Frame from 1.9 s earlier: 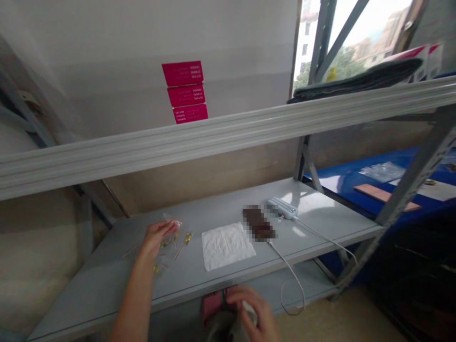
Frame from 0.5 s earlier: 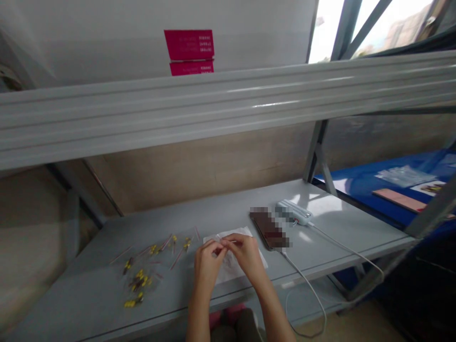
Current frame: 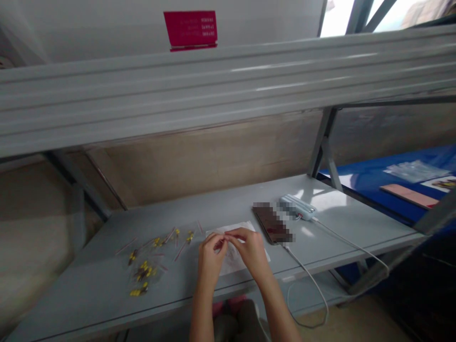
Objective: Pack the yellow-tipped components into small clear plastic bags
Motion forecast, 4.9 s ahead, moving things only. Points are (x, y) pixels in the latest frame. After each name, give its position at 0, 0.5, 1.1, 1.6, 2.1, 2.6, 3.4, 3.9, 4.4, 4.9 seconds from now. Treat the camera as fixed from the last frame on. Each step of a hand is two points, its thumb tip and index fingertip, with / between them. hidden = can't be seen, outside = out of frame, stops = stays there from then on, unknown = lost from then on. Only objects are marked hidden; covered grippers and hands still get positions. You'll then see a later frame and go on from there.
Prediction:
small clear zip bag: (227, 245) (227, 240) (222, 238) (218, 231) (224, 231) (225, 229) (225, 232) (227, 232) (225, 222) (230, 250)
yellow-tipped component: hidden hidden hidden (208, 233) (217, 225) (235, 244) stops
left hand: (226, 240)/(230, 241) (222, 240)/(225, 249) (217, 236)/(217, 232) (219, 229)/(216, 227) (222, 226)/(219, 212) (221, 220)/(221, 211) (219, 231)/(218, 226) (223, 234)/(224, 235) (225, 238)/(226, 237) (227, 249)/(225, 250)
right hand: (227, 235)/(225, 236) (233, 232)/(230, 233) (233, 227)/(229, 224) (242, 220)/(235, 215) (237, 235)/(235, 235) (236, 236)/(235, 234) (237, 234)/(234, 233) (236, 234)/(234, 236) (235, 235)/(234, 239) (240, 247)/(238, 250)

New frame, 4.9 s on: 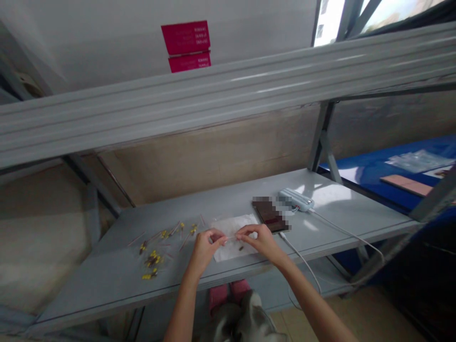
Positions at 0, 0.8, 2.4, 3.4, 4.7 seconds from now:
small clear zip bag: (230, 238) (232, 242) (231, 206) stops
small clear zip bag: (180, 230) (180, 230) (178, 231) (197, 241) (219, 225)
left hand: (227, 237)/(226, 238) (234, 248)/(233, 250) (186, 234)/(189, 246) (199, 236)/(200, 239) (219, 224)/(210, 216)
right hand: (238, 235)/(237, 238) (234, 248)/(239, 259) (201, 220)/(204, 215) (201, 244)/(198, 239) (225, 219)/(220, 219)

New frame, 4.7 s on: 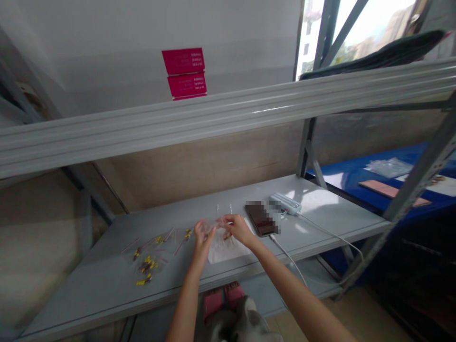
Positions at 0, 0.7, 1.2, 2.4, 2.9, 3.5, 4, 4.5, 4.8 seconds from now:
small clear zip bag: (213, 229) (217, 223) (218, 229) (222, 231) (224, 230) (228, 231) (227, 233) (225, 216) (224, 209)
yellow-tipped component: hidden (206, 219) (218, 232) stops
left hand: (213, 228)/(204, 220) (215, 220)/(212, 212) (209, 227)/(207, 218) (215, 233)/(215, 235) (222, 235)/(223, 239) (223, 237)/(223, 240) (222, 239)/(222, 243) (173, 226)/(171, 225) (170, 236)/(167, 235)
right hand: (219, 223)/(215, 222) (229, 224)/(228, 225) (232, 229)/(230, 229) (230, 230)/(230, 231) (227, 232)/(228, 234) (230, 236)/(233, 239) (225, 237)/(227, 241) unknown

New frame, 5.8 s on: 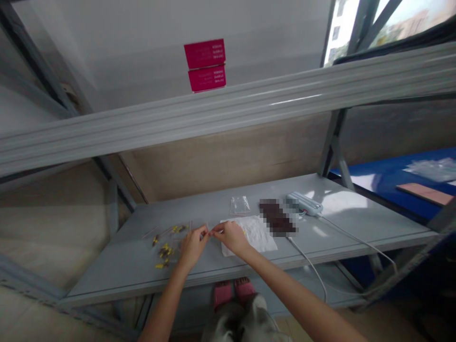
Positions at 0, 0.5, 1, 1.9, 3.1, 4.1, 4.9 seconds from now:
small clear zip bag: (208, 231) (214, 238) (215, 234) (224, 232) (233, 220) (234, 226) (234, 227)
yellow-tipped component: hidden hidden hidden hidden (227, 215) (239, 231) (239, 231)
left hand: (211, 234)/(211, 238) (216, 239)/(218, 243) (219, 237)/(218, 245) (225, 238)/(226, 244) (227, 209)/(225, 207) (228, 227)/(227, 225) (229, 225)/(229, 226)
right hand: (214, 232)/(213, 232) (216, 235)/(219, 237) (221, 233)/(218, 241) (227, 233)/(220, 226) (244, 223)/(241, 223) (244, 225)/(242, 225) (241, 228)/(240, 227)

